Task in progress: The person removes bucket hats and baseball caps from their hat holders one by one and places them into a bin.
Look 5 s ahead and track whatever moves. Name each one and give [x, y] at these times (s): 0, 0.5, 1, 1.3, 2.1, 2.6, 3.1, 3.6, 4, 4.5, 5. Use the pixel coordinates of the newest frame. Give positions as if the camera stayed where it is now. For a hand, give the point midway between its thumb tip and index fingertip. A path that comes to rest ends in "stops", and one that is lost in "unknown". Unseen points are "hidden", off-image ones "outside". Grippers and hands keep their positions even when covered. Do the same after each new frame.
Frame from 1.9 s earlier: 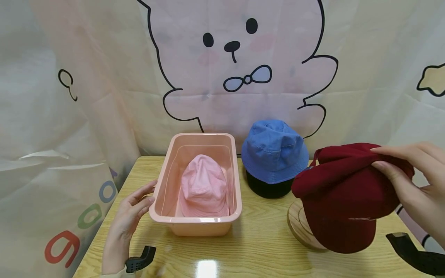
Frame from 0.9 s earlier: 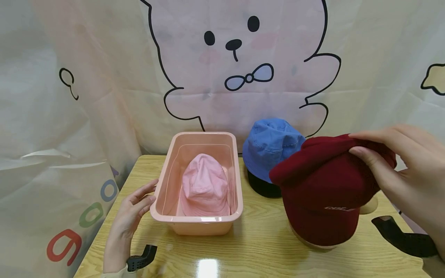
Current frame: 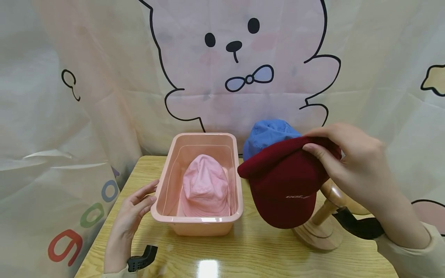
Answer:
dark red baseball cap: [286, 179] [271, 181] [254, 173] [244, 166] [220, 160] [206, 167] [202, 172] [202, 180] [202, 186] stops
right hand: [309, 143] [292, 144] [276, 135] [267, 127] [237, 121] [219, 126] [209, 137] [207, 149] [203, 159] [203, 165] [205, 159]

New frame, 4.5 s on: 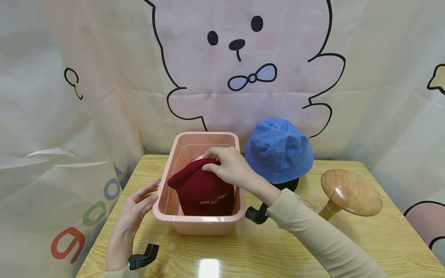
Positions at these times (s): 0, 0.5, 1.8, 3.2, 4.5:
right hand: [205, 165] [207, 158] [211, 173] [214, 173] [229, 155]

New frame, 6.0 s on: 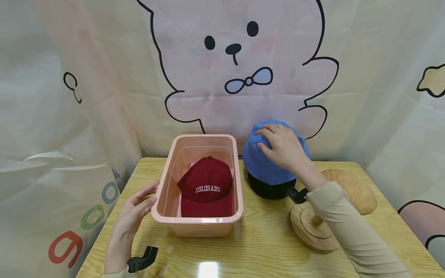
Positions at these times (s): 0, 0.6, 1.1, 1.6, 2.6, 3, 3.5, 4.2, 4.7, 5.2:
blue bucket hat: [270, 156] [269, 155] [269, 155] [271, 153] [275, 153] [276, 150] [279, 148] [279, 142] [280, 140] [276, 138]
right hand: [260, 139] [270, 138] [274, 138] [278, 137] [287, 131] [292, 126] [298, 119] [297, 110] [296, 107] [292, 103]

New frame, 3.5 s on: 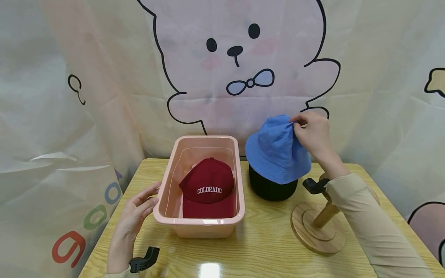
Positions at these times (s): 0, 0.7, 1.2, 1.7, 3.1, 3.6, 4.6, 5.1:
blue bucket hat: [278, 150] [278, 144] [278, 143] [274, 140] [240, 150] [221, 152] [198, 164] [204, 165]
right hand: [299, 121] [298, 112] [297, 109] [293, 105] [254, 113] [234, 114] [207, 129] [209, 132]

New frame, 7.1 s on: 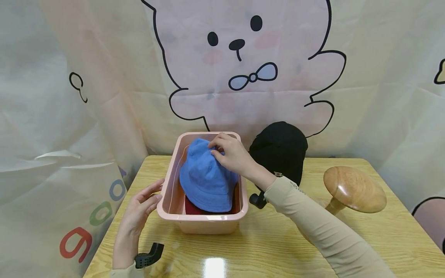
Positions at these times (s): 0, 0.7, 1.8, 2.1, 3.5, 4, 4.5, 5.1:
right hand: [212, 150] [210, 158] [213, 178] [213, 183] [213, 184] [219, 181] [228, 177] [242, 166]

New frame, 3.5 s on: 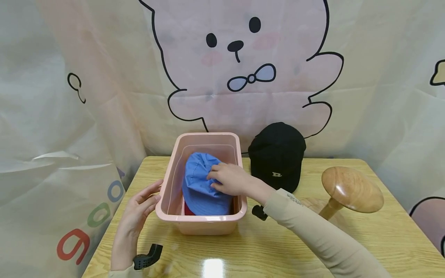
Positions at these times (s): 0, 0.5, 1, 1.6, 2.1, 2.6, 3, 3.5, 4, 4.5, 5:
right hand: [211, 184] [217, 182] [227, 177] [241, 166] [255, 159] [269, 151] [276, 145] [279, 143] [281, 144] [283, 145] [286, 144]

